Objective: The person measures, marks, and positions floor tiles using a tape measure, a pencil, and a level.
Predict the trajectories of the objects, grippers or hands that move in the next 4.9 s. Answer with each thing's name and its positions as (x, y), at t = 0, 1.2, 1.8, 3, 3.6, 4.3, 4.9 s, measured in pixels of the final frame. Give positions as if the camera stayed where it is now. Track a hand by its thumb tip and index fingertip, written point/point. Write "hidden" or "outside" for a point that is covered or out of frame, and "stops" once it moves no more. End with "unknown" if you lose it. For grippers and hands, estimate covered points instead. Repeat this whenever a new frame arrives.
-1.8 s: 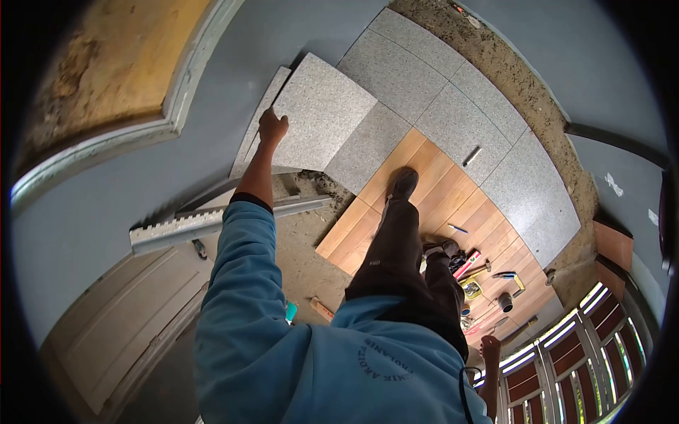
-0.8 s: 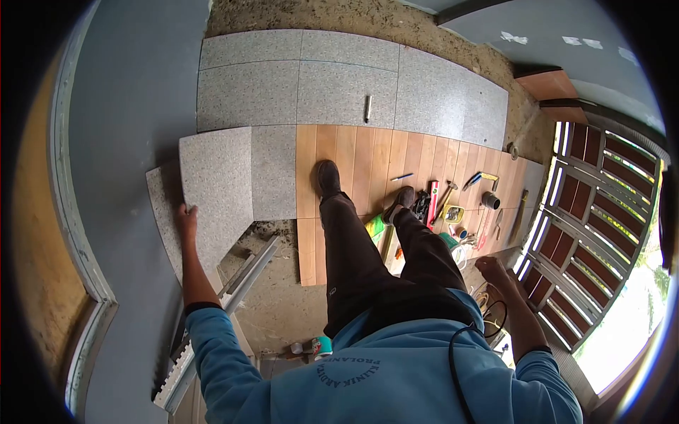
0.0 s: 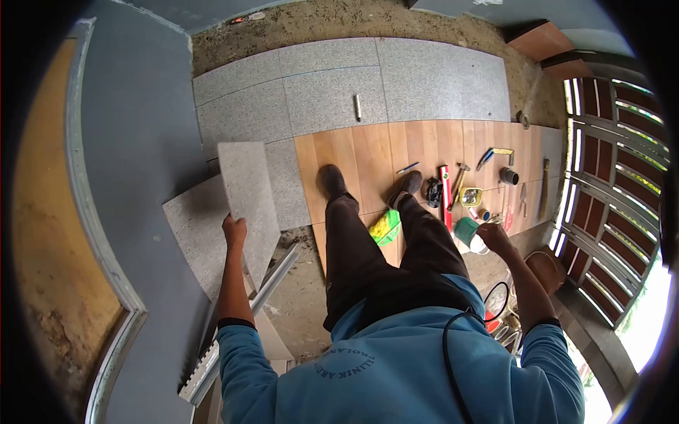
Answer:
grey speckled floor tile: (249, 204) (527, 182) (572, 102) (488, 87) (447, 73) (422, 46) (423, 46)
left hand: (242, 219)/(238, 211) (484, 161)/(504, 151) (443, 91)/(424, 100) (426, 82)/(406, 79) (405, 74)/(394, 73) (389, 42)/(380, 44) (388, 49)/(376, 50)
right hand: (481, 234)/(481, 233) (552, 202)/(553, 188) (603, 139)/(598, 136) (533, 74)/(532, 81) (480, 58)/(483, 62) (457, 38)/(460, 40) (457, 35)/(460, 38)

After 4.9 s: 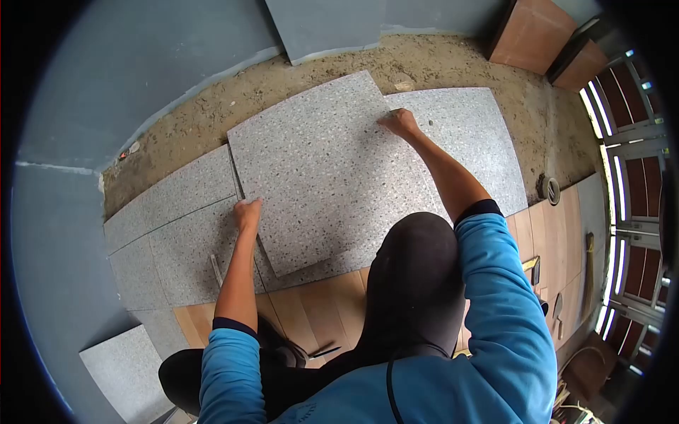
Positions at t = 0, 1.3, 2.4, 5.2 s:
grey speckled floor tile: (324, 167) (330, 185) (329, 163) hidden
right hand: (378, 121)/(388, 124) (373, 123)/(390, 123) (416, 224)/(425, 202) unknown

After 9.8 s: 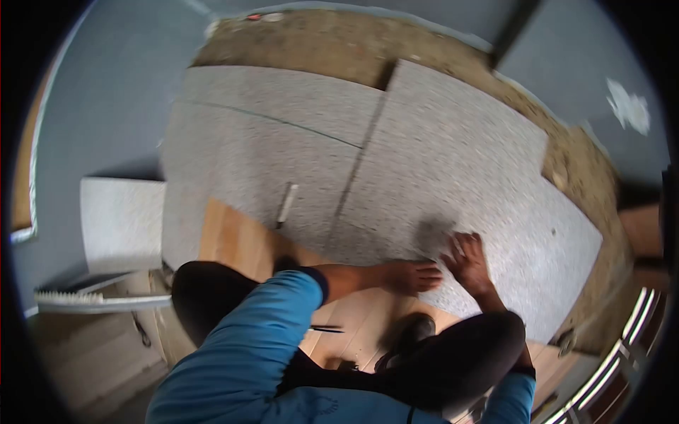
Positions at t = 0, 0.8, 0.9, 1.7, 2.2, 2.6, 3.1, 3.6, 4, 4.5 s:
putty knife with red and black handle: (263, 17) (263, 17) (263, 17) (263, 17) (257, 19) (218, 27) hidden hidden outside outside
left hand: (419, 298)/(438, 286) (106, 301)/(109, 287) (108, 307)/(112, 297) (108, 160)/(117, 163) (201, 92)/(212, 104) (140, 145)/(145, 151) (86, 290)/(92, 289) (122, 359)/(129, 359) (63, 206)/(69, 203) (83, 314)/(91, 304)
right hand: (445, 257)/(451, 239) (358, 307)/(354, 280) (296, 248)/(304, 225) outside (258, 23)/(264, 21) (220, 28)/(226, 24) unknown

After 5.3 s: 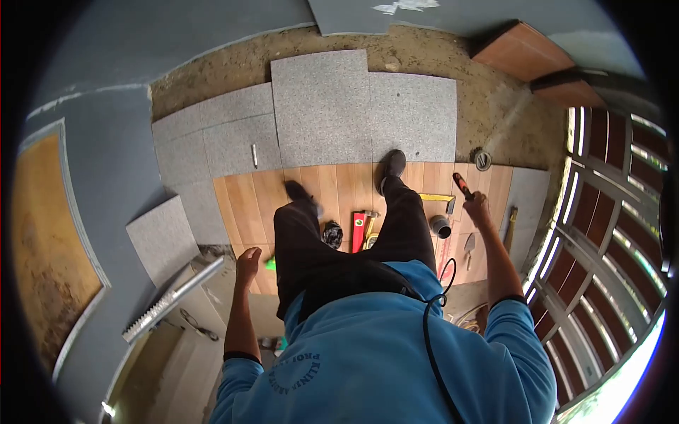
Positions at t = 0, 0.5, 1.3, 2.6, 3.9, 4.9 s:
putty knife with red and black handle: (468, 194) (428, 118) (342, 47) (327, 56) stops
left hand: (257, 249)/(255, 248) (275, 224)/(273, 221) (285, 180)/(280, 180) (278, 124)/(273, 129) (310, 146)/(306, 152) (318, 142)/(308, 138)
right hand: (469, 201)/(472, 198) (447, 127)/(452, 123) (351, 45)/(350, 39) (361, 62)/(365, 66) (322, 54)/(322, 50) (318, 50)/(321, 47)

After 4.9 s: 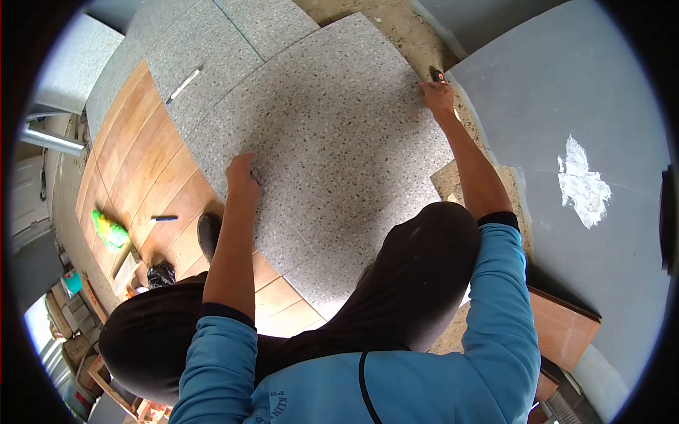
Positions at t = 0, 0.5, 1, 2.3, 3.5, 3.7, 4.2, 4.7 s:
grey speckled floor tile: (334, 132) (333, 128) (332, 131) (346, 126) (338, 131) (337, 130) (329, 134) (337, 140)
left hand: (252, 176)/(249, 155) (246, 151)/(247, 155) (247, 154)/(248, 155) (259, 156)/(256, 160) (249, 157)/(246, 160) (249, 156)/(247, 160) (250, 152)/(249, 153) (253, 150)/(248, 153)
right hand: (419, 83)/(425, 86) (423, 81)/(426, 84) (425, 83)/(429, 86) (448, 162)/(438, 164) (449, 148)/(442, 146) stops

